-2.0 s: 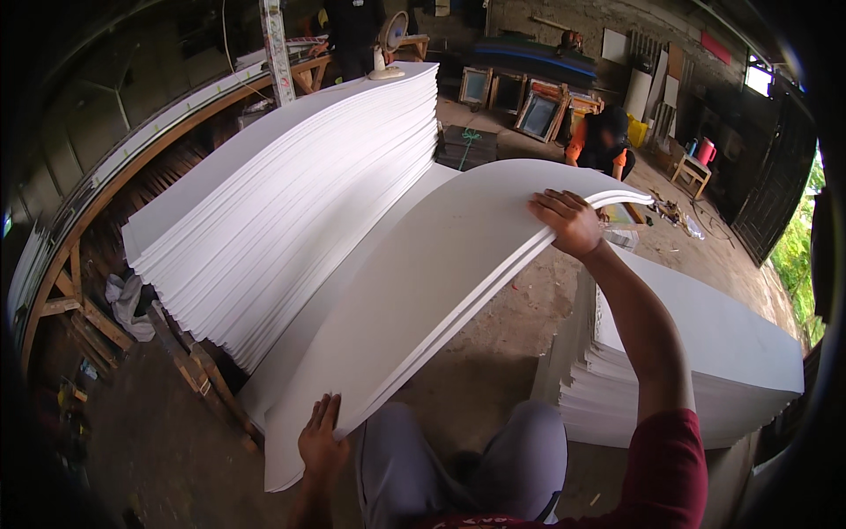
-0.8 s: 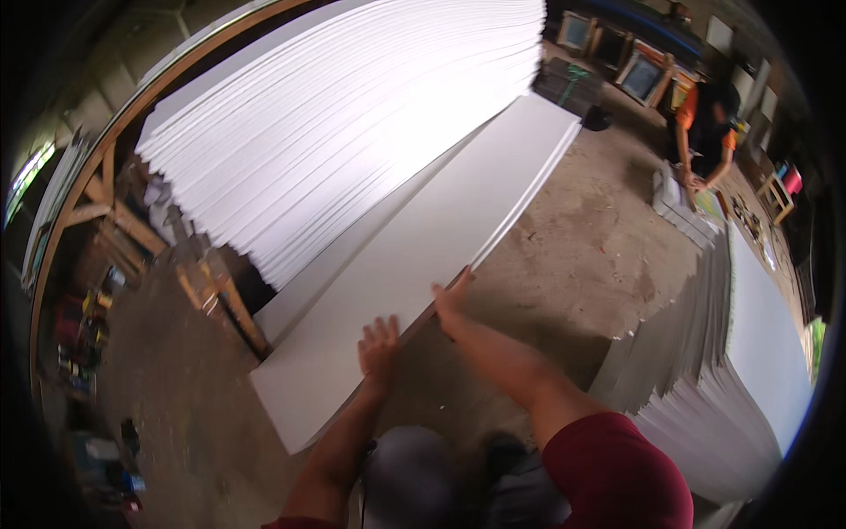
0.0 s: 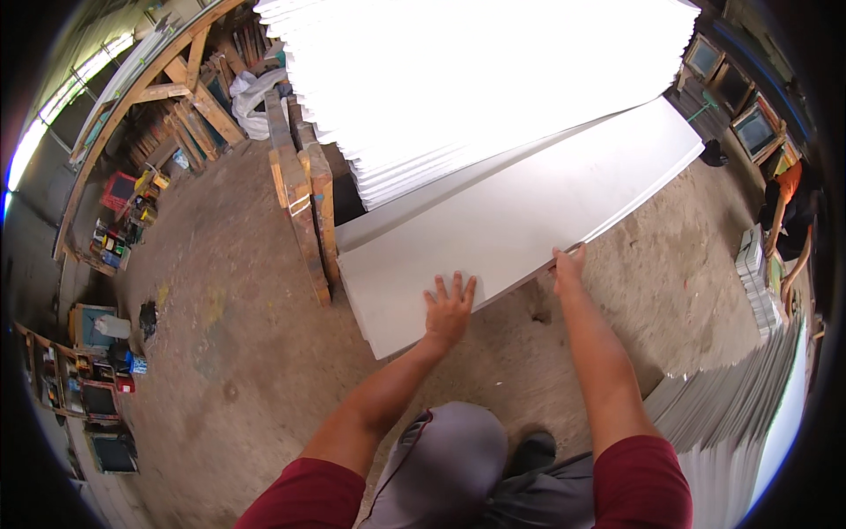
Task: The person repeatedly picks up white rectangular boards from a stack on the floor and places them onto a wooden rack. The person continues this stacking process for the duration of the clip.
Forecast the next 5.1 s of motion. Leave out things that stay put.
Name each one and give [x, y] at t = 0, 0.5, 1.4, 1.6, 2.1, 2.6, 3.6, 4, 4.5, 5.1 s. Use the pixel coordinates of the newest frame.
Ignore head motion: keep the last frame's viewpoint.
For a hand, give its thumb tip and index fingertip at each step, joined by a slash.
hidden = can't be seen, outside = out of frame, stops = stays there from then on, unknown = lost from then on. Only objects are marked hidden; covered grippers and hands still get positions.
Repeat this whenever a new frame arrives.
bundle of long white boards: [522, 218] [522, 205] [544, 193] [547, 191] [567, 183] [566, 180] [796, 246] stops
left hand: [460, 307]/[471, 276] [444, 289]/[458, 258] [454, 289]/[433, 246] [453, 292]/[434, 248] [439, 304]/[424, 253] [442, 301]/[428, 250] [733, 443]/[766, 416] [730, 436]/[756, 418] [782, 401]/[794, 373] [703, 261]/[738, 270]
right hand: [555, 249]/[580, 242] [538, 241]/[565, 235] [577, 208]/[589, 220] [603, 199]/[616, 214] [612, 182]/[628, 199] [586, 197]/[611, 192] [734, 457]/[762, 437] [737, 452]/[762, 433] unknown

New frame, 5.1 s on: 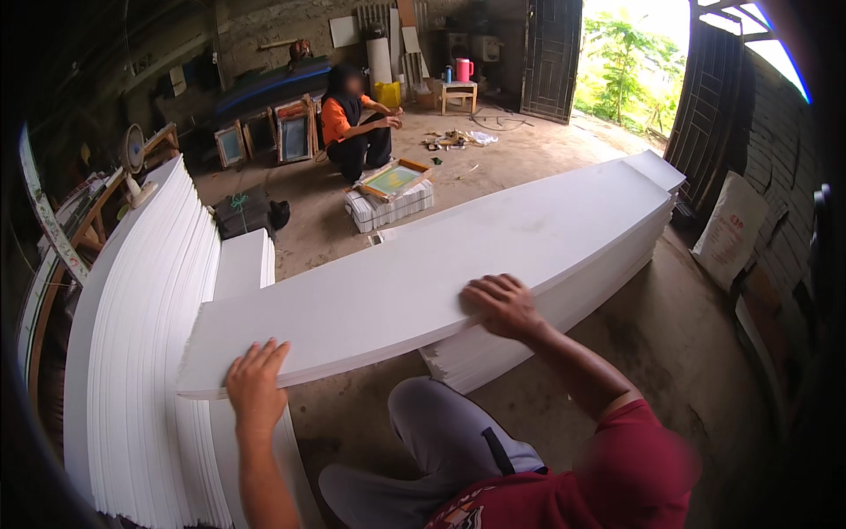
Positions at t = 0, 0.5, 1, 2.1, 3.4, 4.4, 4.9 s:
bundle of long white boards: [449, 271] [429, 284] [389, 316] [223, 392] [266, 432] [245, 434] [246, 426]
left hand: [271, 377]/[283, 345] [339, 404]/[338, 371] [329, 448]/[323, 411] [306, 507]/[284, 500] [314, 473]/[294, 459] [296, 478]/[275, 464] [298, 482]/[273, 469]
right hand: [478, 311]/[467, 290] [464, 325]/[445, 309] [526, 255]/[496, 239] [255, 307]/[234, 312] [290, 393]/[293, 376] [273, 419]/[278, 393] [270, 426]/[274, 398]

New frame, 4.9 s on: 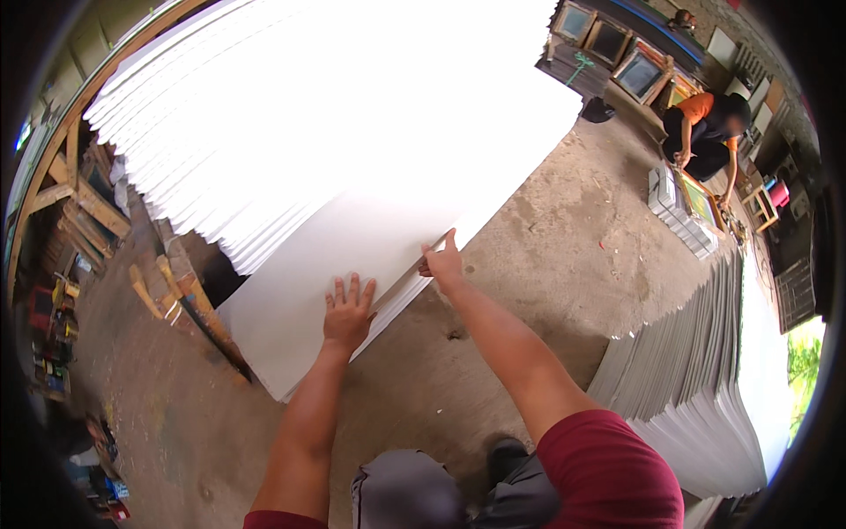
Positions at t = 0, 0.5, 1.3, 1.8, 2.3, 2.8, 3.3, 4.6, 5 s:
pair of wooden screen frames: [185, 304] [185, 304] [162, 281] [159, 284] [169, 283] [162, 267] [168, 242] [185, 265] [185, 265]
left hand: [376, 315]/[371, 280] [377, 316]/[375, 282] [233, 323]/[189, 329] [211, 316]/[192, 314] [235, 311]/[196, 300] [225, 307]/[176, 291] [216, 279]/[176, 256] [283, 252]/[275, 241] [501, 281]/[505, 242]
right hand: [424, 245]/[457, 230] [428, 250]/[460, 233] [243, 292]/[257, 263] [196, 267]/[214, 234] [197, 293]/[215, 257] [184, 273]/[198, 252] [180, 244]/[199, 232] [259, 243]/[274, 232] [497, 259]/[518, 233]

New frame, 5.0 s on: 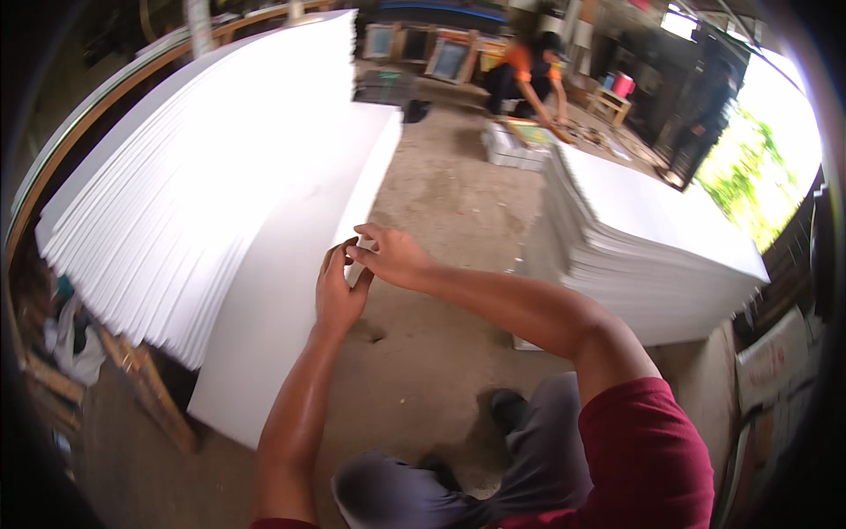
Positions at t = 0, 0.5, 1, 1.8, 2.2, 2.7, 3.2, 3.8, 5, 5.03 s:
bundle of long white boards: [661, 212] [661, 212] [664, 215] [611, 205] [608, 218] [578, 230] [505, 202] [330, 216] [280, 290] [276, 295]
left hand: [367, 268]/[355, 240] [535, 238]/[531, 216] [561, 211]/[584, 200] [539, 213]/[554, 189] [455, 210]/[476, 184] [431, 251]/[459, 220] [330, 349]/[339, 304] [270, 441]/[248, 413] [304, 378]/[278, 358] [303, 371]/[278, 351]
right hand: [352, 252]/[362, 231] [574, 232]/[587, 208] [580, 217]/[591, 212] [583, 219]/[581, 198] [640, 257]/[640, 227] [666, 270]/[662, 239] [606, 206]/[595, 181] [410, 176]/[383, 164] [313, 274]/[339, 260] [310, 274]/[336, 260]

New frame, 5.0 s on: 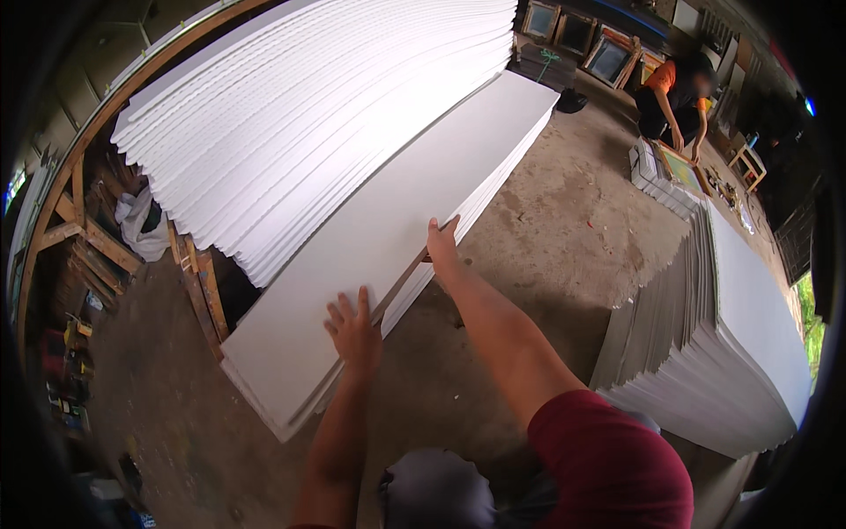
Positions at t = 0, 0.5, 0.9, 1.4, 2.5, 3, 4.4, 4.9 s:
bundle of long white boards: [383, 231] [391, 217] [381, 217] [363, 252] [371, 239] [391, 220] [700, 188] [700, 188]
bundle of long white boards: [760, 311] [760, 311] [760, 311] [760, 311] [760, 311] [760, 311] [768, 330] [774, 332]
left hand: [379, 318]/[361, 288] [316, 334]/[273, 332] [307, 357]/[264, 358] [267, 370]/[254, 372] [277, 351]/[254, 347] [278, 353]/[256, 347] [700, 333]/[711, 277] [719, 297]/[733, 265]
right hand: [427, 223]/[459, 218] [429, 241]/[464, 220] [424, 241]/[459, 219] [421, 253]/[451, 231] [431, 225]/[451, 237] [415, 232]/[447, 235] [705, 357]/[727, 308] [737, 339]/[758, 310]

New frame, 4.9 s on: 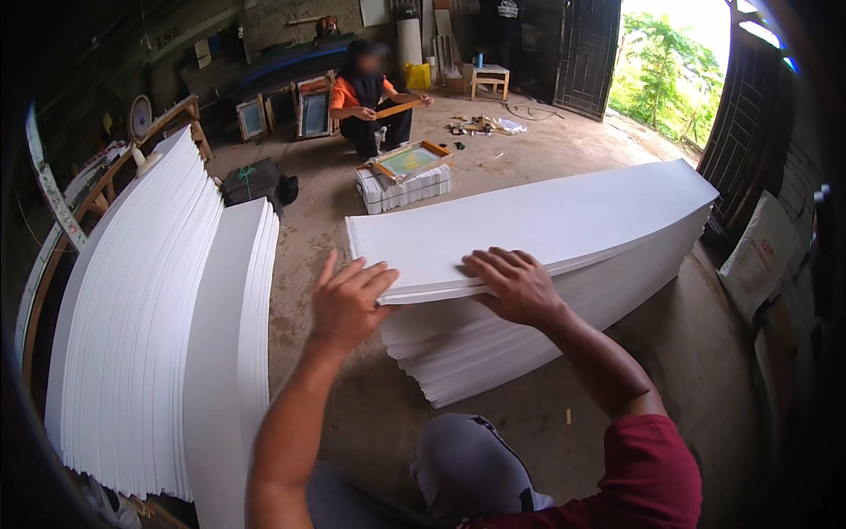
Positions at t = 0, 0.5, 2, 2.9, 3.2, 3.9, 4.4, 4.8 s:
bundle of long white boards: [542, 227] [494, 241] [286, 333] [217, 390] [220, 406] [213, 414] [213, 437] [214, 444]
left hand: [401, 307]/[392, 272] [373, 307]/[387, 273] [255, 490]/[252, 451] [261, 506]/[240, 487] [273, 493]/[256, 479] [273, 494]/[251, 481] outside outside
right hand: [480, 295]/[473, 258] [445, 305]/[433, 273] [418, 261]/[391, 246] [258, 377]/[255, 352] [260, 447]/[275, 423] [250, 427]/[264, 404] [254, 438]/[265, 411] [246, 432]/[260, 407]

